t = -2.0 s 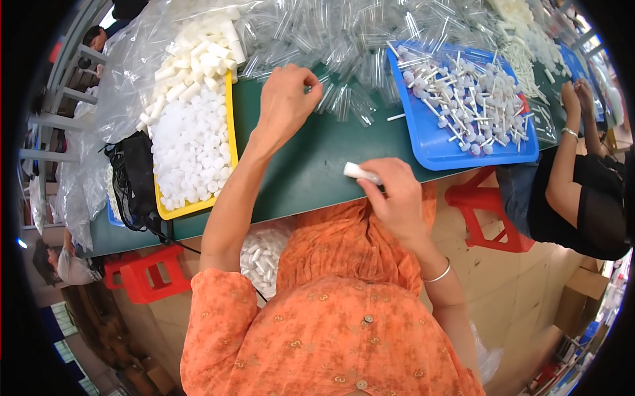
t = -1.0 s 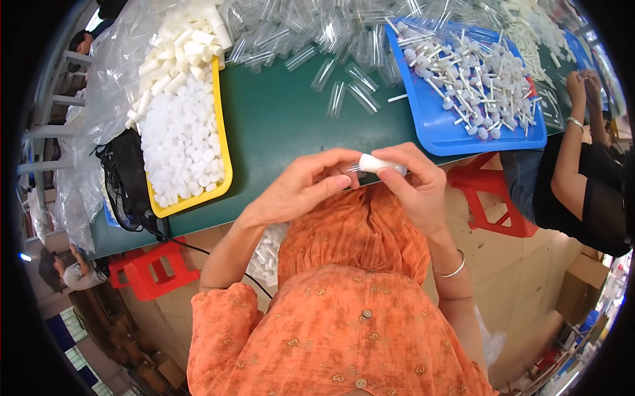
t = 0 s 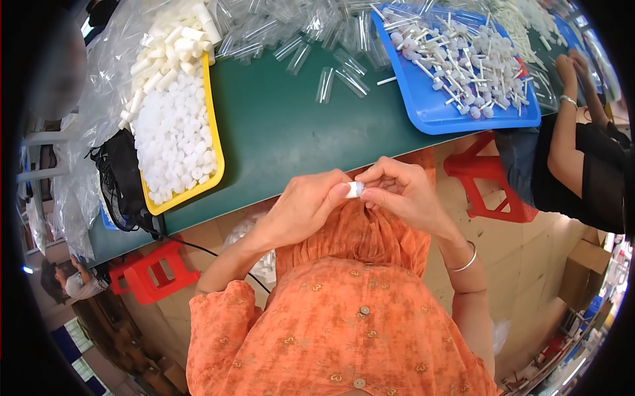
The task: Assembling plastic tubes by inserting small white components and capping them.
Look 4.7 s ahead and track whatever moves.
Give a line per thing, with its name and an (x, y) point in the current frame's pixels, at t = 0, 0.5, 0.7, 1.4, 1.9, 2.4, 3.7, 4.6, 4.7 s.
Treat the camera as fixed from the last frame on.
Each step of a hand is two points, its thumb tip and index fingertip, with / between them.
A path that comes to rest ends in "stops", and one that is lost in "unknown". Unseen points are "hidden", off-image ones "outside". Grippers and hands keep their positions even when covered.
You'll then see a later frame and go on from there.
white foam insert with cap: (353, 189) (364, 190) (368, 186) (371, 185) (362, 202) (376, 217) hidden hidden hidden
clear plastic tube: (346, 190) (364, 193) (366, 192) (370, 188) (362, 205) (375, 219) hidden hidden hidden
translucent cap with white stick: hidden hidden hidden hidden hidden hidden (456, 79) (398, 141) (394, 142)
left hand: (345, 186)/(348, 189) (361, 181)/(371, 183) (363, 179)/(374, 185) (358, 171)/(374, 175) (355, 186)/(372, 188) (369, 199)/(383, 204) (298, 67)/(284, 65) (203, 58)/(203, 47) (194, 58)/(197, 48)
right hand: (365, 191)/(361, 185) (375, 193)/(367, 185) (374, 185)/(356, 192) (378, 174)/(362, 184) (366, 224)/(371, 180) (375, 230)/(372, 194) (455, 85)/(454, 72) (406, 150)/(407, 129) (401, 151)/(401, 129)

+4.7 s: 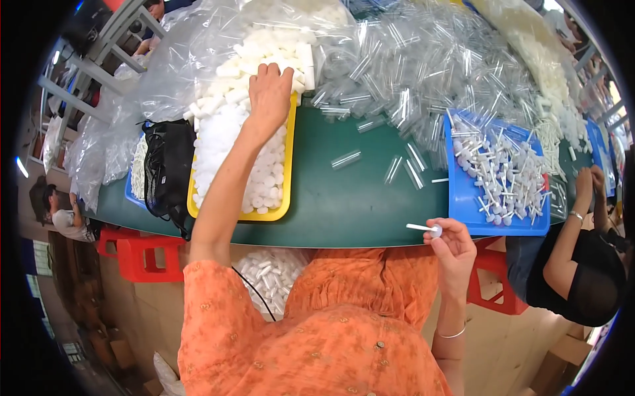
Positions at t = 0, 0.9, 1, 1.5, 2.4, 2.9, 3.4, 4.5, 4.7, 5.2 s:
translucent cap with white stick: (432, 230) (410, 225) (409, 226) (401, 232) (392, 214) (394, 211) hidden hidden hidden (378, 238)
white foam cylinder: hidden (389, 225) (388, 226) (388, 222) (378, 205) (383, 203) (397, 218) (399, 234) (398, 241) (374, 237)
clear plastic tube: (346, 159) (346, 159) (346, 159) (346, 159) (346, 159) (346, 159) (341, 135) (376, 234) (379, 238) hidden
left hand: (285, 91)/(291, 82) (381, 229)/(390, 213) (375, 229)/(386, 216) (376, 231)/(389, 209) (372, 206)/(387, 203) (358, 176)/(368, 163) (338, 148)/(341, 134) (386, 240)/(394, 230) (386, 246)/(392, 235) (367, 232)/(367, 238)
right hand: (434, 238)/(440, 221) (421, 227)/(409, 215) (421, 229)/(409, 217) (402, 240)/(406, 225) (392, 221)/(396, 208) (388, 213)/(390, 201) (406, 221)/(399, 210) (409, 239)/(405, 228) (409, 248)/(405, 240) (389, 249)/(396, 241)

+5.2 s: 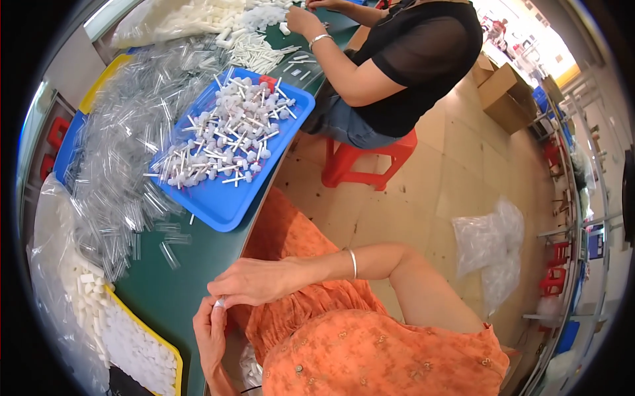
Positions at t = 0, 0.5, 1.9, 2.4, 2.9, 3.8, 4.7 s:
translucent cap with white stick: (219, 303) (245, 315) (240, 285) (245, 304) (259, 302) hidden hidden
white foam cylinder: (217, 307) (242, 319) (254, 295) (260, 314) (273, 313) hidden hidden
clear plastic tube: hidden hidden (252, 298) (257, 317) (269, 319) hidden hidden
translucent cap with white stick: hidden hidden hidden hidden hidden (250, 173) (224, 229)
left hand: (214, 307)/(223, 307) (240, 314)/(249, 310) (236, 293)/(248, 281) (242, 307)/(256, 297) (264, 312)/(274, 299) (178, 275)/(172, 286) (140, 298)/(139, 291)
right hand: (226, 304)/(224, 293) (250, 316)/(246, 308) (251, 288)/(254, 295) (281, 317)/(241, 303) (285, 317)/(248, 305) (256, 173)/(255, 164) (228, 234)/(214, 219)

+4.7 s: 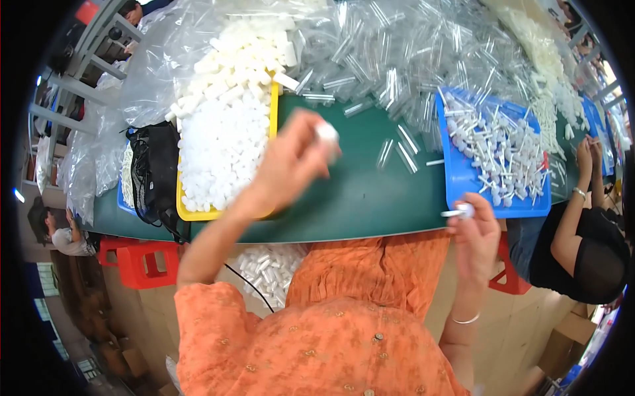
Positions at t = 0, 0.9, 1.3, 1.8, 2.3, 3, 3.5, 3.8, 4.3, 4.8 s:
translucent cap with white stick: (461, 211) (400, 218) (396, 224) hidden hidden hidden (395, 249) (386, 257) (394, 237) (394, 235)
white foam cylinder: (325, 133) (380, 217) (379, 221) (385, 212) (403, 207) (401, 232) (386, 248) (380, 257) (388, 251) (395, 251)
clear plastic tube: (385, 153) (385, 153) (385, 153) (385, 153) (385, 148) (383, 228) (384, 248) (380, 259) (388, 254) (396, 253)
white foam cylinder: (286, 81) (286, 81) (286, 81) (286, 81) (333, 130) stops
left hand: (324, 142)/(328, 135) (368, 224)/(378, 212) (368, 223)/(381, 213) (361, 158)/(358, 150) (377, 154)/(370, 141) (386, 239)/(396, 222) (386, 247)/(386, 247) (381, 259)/(378, 257) (391, 239)/(396, 240) (387, 232)/(397, 233)
right hand: (462, 218)/(462, 195) (403, 224)/(403, 209) (394, 236)/(396, 224) (392, 221)/(393, 211) (414, 214)/(410, 200) (408, 236)/(407, 226) (397, 255)/(397, 245) (388, 263)/(388, 256) (396, 251)/(379, 248) (406, 243)/(392, 253)

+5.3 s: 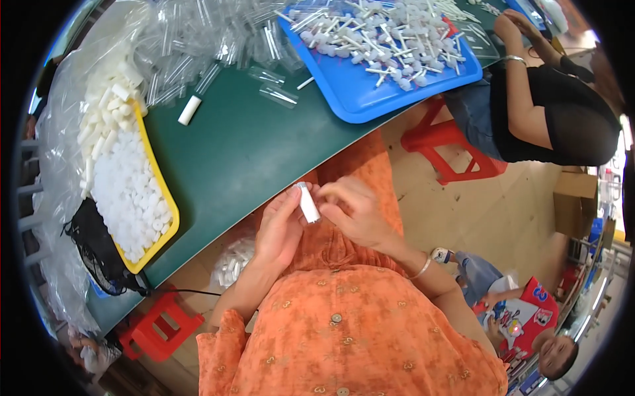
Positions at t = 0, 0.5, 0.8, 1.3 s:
translucent cap with white stick: (302, 186) (315, 200) (321, 206) hidden
white foam cylinder: (309, 205) (321, 220) (324, 226) hidden
clear plastic tube: (310, 207) (320, 222) (323, 228) hidden
left hand: (295, 187)/(310, 182) (310, 203)/(329, 203) (318, 215)/(336, 215) (235, 277)/(229, 269)
right hand: (323, 204)/(320, 193) (328, 231)/(320, 194) (326, 235)/(319, 199) (417, 80)/(417, 68)

